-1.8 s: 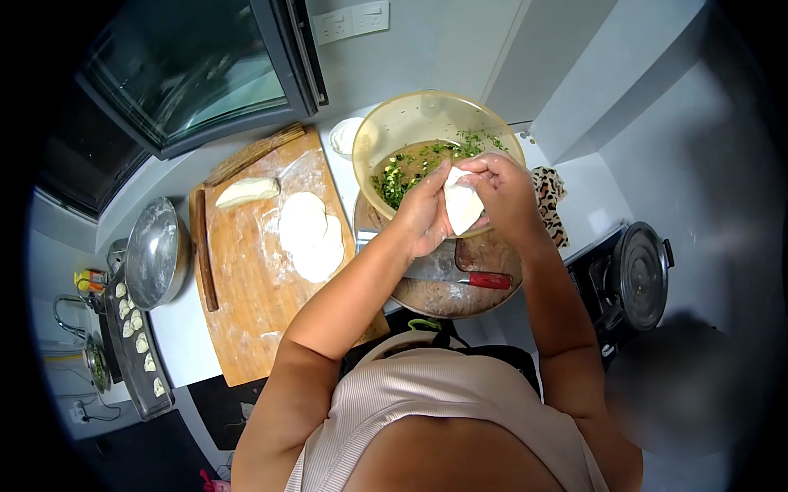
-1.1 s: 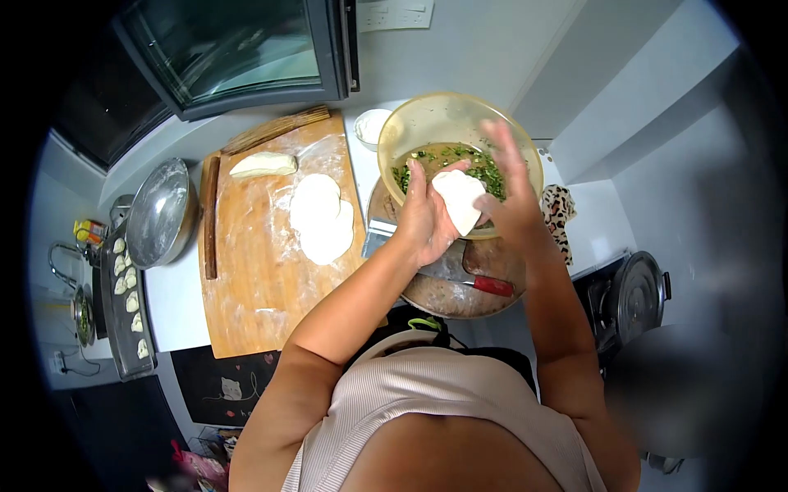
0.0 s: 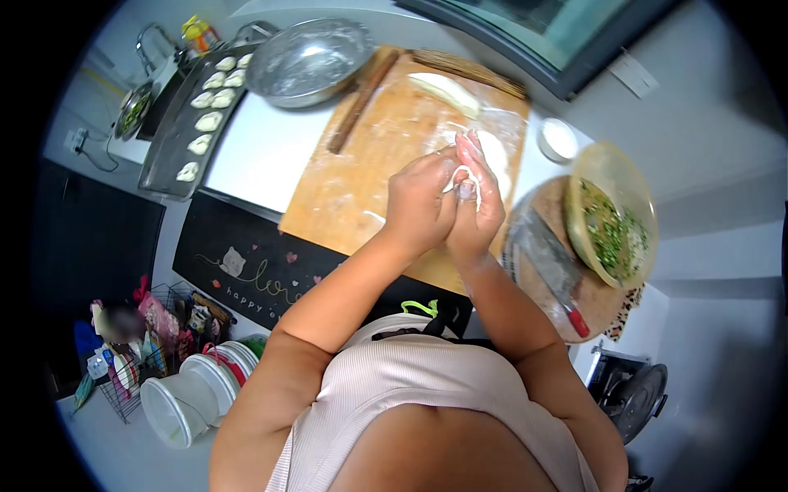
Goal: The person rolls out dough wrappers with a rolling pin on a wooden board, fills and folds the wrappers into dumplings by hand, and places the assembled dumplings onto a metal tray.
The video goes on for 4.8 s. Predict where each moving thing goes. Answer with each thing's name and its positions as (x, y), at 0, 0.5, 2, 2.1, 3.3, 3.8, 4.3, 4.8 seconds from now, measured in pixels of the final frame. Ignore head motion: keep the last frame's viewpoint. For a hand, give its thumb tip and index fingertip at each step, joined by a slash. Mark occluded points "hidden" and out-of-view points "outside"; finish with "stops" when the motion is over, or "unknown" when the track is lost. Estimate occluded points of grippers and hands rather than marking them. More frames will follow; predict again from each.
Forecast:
white folded dumpling: (464, 184) (305, 154) (191, 120) stops
white dough wrapper (dumpling): (488, 149) (488, 149) (488, 149) (488, 149) (478, 158) (450, 127) (442, 192) (546, 237)
metal spoon: hidden hidden hidden hidden hidden hidden (605, 254) (632, 213)
left hand: (456, 178)/(467, 158) (310, 157)/(297, 122) (193, 123)/(197, 116) (191, 123)/(196, 117) (348, 187)/(354, 188) (405, 93)/(437, 107) (434, 164)/(465, 163) (552, 204)/(578, 213)
right hand: (462, 177)/(460, 152) (317, 137)/(322, 131) (216, 155)/(220, 156) (217, 156)/(221, 157) (491, 161)/(505, 165) (457, 114)/(465, 102) (621, 254)/(623, 257) (645, 231)/(642, 233)

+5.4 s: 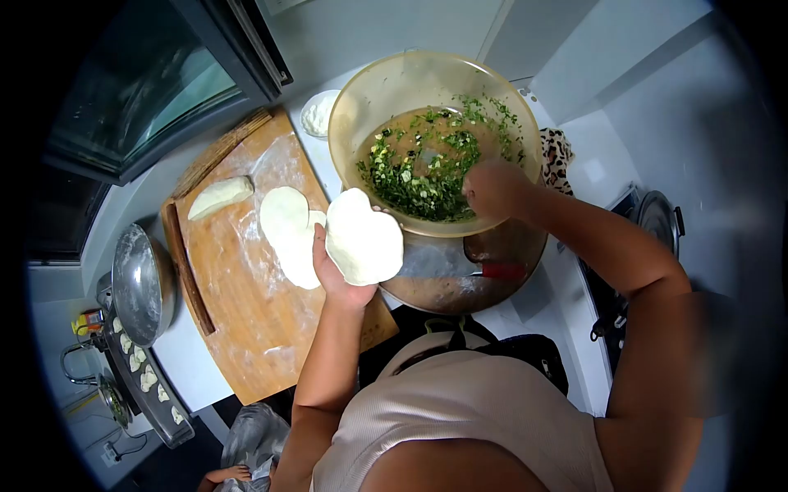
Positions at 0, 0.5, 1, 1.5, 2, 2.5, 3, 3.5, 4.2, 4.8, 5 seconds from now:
white dough wrapper (dumpling): (363, 240) (344, 251) (394, 218) (429, 134) (336, 156) (329, 159) (387, 142) (420, 133) (337, 175) (332, 164) (355, 160)
metal spoon: (439, 141) (420, 172) (433, 145) (462, 141) (435, 132) (425, 174) (442, 122) (444, 143) (425, 178) (439, 163) (446, 137)
left hand: (319, 226)/(355, 197) (309, 243)/(335, 208) (351, 201)/(377, 173) (395, 120)/(422, 95) (305, 140)/(332, 115) (299, 143)/(326, 119) (349, 129)/(375, 106) (377, 122)/(407, 98) (299, 163)/(325, 136) (294, 150)/(320, 122) (313, 145)/(339, 119)
right hand: (480, 196)/(478, 197) (432, 173)/(422, 177) (467, 145)/(452, 143) (515, 170)/(493, 145) (457, 145)/(449, 140) (447, 179)/(432, 179) (486, 137)/(466, 130) (494, 187)/(476, 161) (445, 187)/(429, 184) (467, 169)/(450, 166) (493, 148)/(469, 140)

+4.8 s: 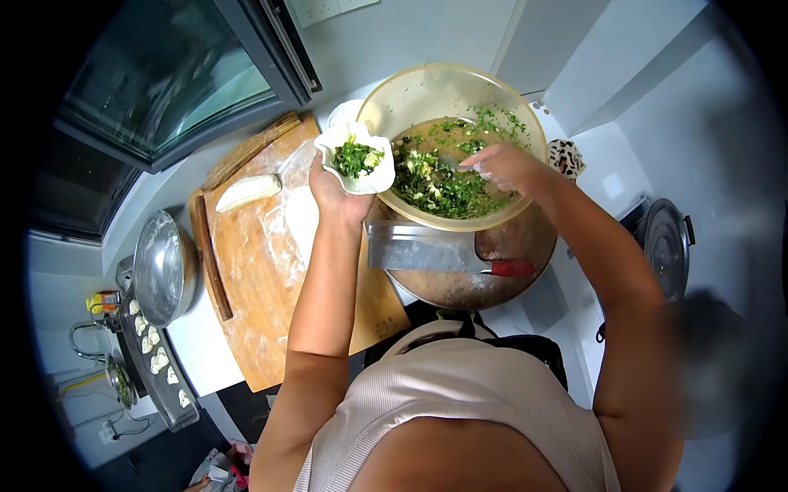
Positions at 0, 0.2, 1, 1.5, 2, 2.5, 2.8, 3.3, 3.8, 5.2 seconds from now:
white dough wrapper (dumpling): (356, 160) (376, 157) (434, 133) (435, 132) (420, 144) (443, 156) (443, 157) (447, 160) (454, 152) (470, 171)
metal spoon: (451, 164) (456, 139) (456, 126) (445, 131) (480, 197) (483, 210) (484, 219) stops
left hand: (323, 146)/(347, 124) (340, 143)/(363, 122) (398, 119)/(426, 102) (400, 119)/(428, 101) (383, 131)/(410, 112) (407, 138)/(439, 117) (419, 137)/(456, 130) (418, 125)/(464, 121) (439, 135)/(457, 116) (464, 156)/(483, 125)
right hand: (477, 170)/(462, 168) (498, 150)/(477, 144) (499, 177)/(483, 144) (490, 175)/(469, 147) (485, 206)/(490, 202) (469, 199)/(467, 189) (465, 151)/(463, 143) (457, 139)/(448, 121) (503, 152)/(491, 134) (507, 167)/(494, 136)

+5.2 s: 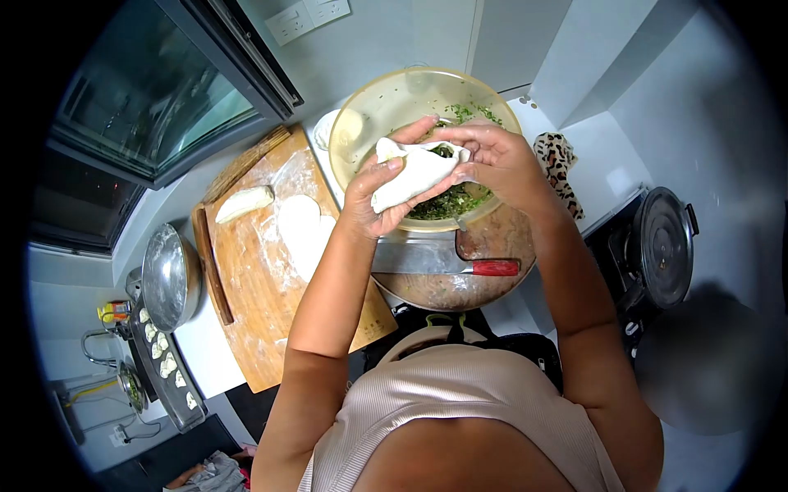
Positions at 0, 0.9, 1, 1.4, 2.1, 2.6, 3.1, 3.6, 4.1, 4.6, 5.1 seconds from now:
white dough wrapper (dumpling): (416, 172) (414, 169) (418, 155) (415, 171) (415, 174) (415, 174) (404, 168) (407, 168) (415, 178) (421, 178) (430, 185)
left hand: (399, 158)/(429, 125) (392, 150)/(431, 123) (390, 151)/(427, 118) (428, 176)/(419, 136) (434, 185)/(412, 150) (434, 182)/(415, 137) (425, 176)/(411, 135) (421, 173)/(399, 128) (427, 182)/(423, 141) (434, 185)/(429, 146) (441, 193)/(430, 146)
right hand: (458, 164)/(441, 134) (447, 160)/(447, 149) (455, 155)/(457, 145) (444, 169)/(443, 160) (439, 173)/(442, 149) (427, 162)/(428, 150) (412, 167)/(409, 158) (415, 162)/(413, 147) (414, 160)/(412, 151) (419, 169)/(414, 152) (418, 162)/(409, 148)

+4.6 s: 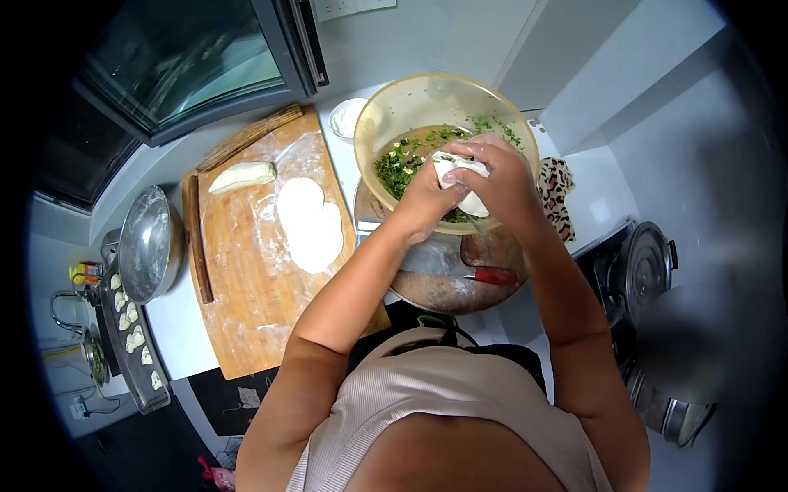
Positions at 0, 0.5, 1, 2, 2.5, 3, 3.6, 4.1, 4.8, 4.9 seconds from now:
white dough wrapper (dumpling): (459, 180) (467, 188) (466, 184) (471, 188) (319, 262) (166, 378) (150, 387) (131, 398) (131, 385) (132, 377)
left hand: (471, 188)/(469, 151) (474, 197)/(469, 151) (474, 190)/(470, 147) (479, 178)/(483, 166) (309, 265)/(303, 258) (173, 384)/(156, 361) (155, 392)/(138, 380) (135, 403)/(123, 384) (131, 394)/(122, 379) (131, 385)/(123, 372)
right hand: (461, 170)/(460, 153) (463, 163)/(456, 149) (453, 164)/(448, 154) (486, 174)/(469, 147) (306, 261)/(286, 245) (149, 390)/(141, 361) (148, 390)/(135, 386) (127, 402)/(123, 404) (136, 393)/(127, 376) (136, 383)/(129, 368)

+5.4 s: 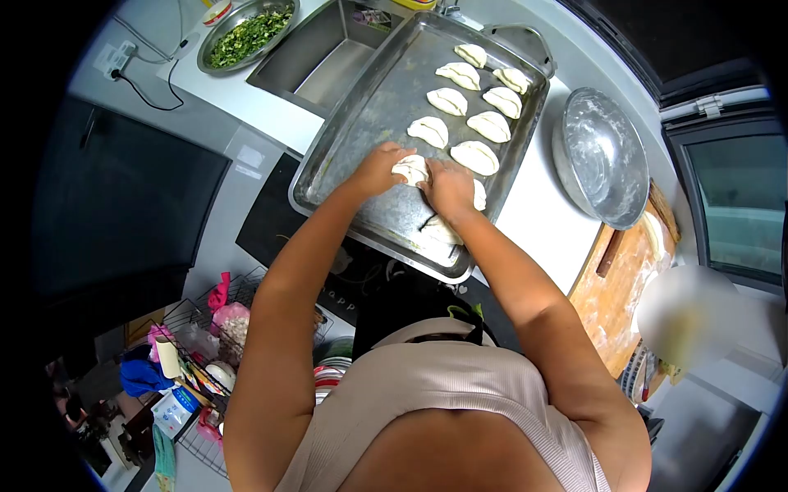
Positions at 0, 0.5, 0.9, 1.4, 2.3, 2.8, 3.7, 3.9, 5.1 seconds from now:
white round dough wrapper: (648, 291) (648, 291) (648, 291) (648, 291) (646, 287) (669, 308) (670, 364) (675, 363) (681, 346)
metal spoon: hidden hidden hidden hidden hidden hidden (686, 338) (684, 325) (670, 357)
left hand: (403, 176)/(414, 151) (403, 171)/(414, 152) (394, 161)/(395, 151) (411, 179)/(413, 181) (630, 350)/(632, 348) (666, 291)/(673, 293) (682, 359)/(686, 354) (685, 357)/(689, 354) (689, 341)/(692, 340)
right hand: (421, 185)/(430, 163) (426, 179)/(429, 163) (444, 172)/(449, 170) (581, 251)/(572, 260) (655, 285)/(657, 285) (685, 312)/(685, 305) (685, 348)/(685, 344) (684, 334)/(683, 330) (672, 361)/(671, 359)

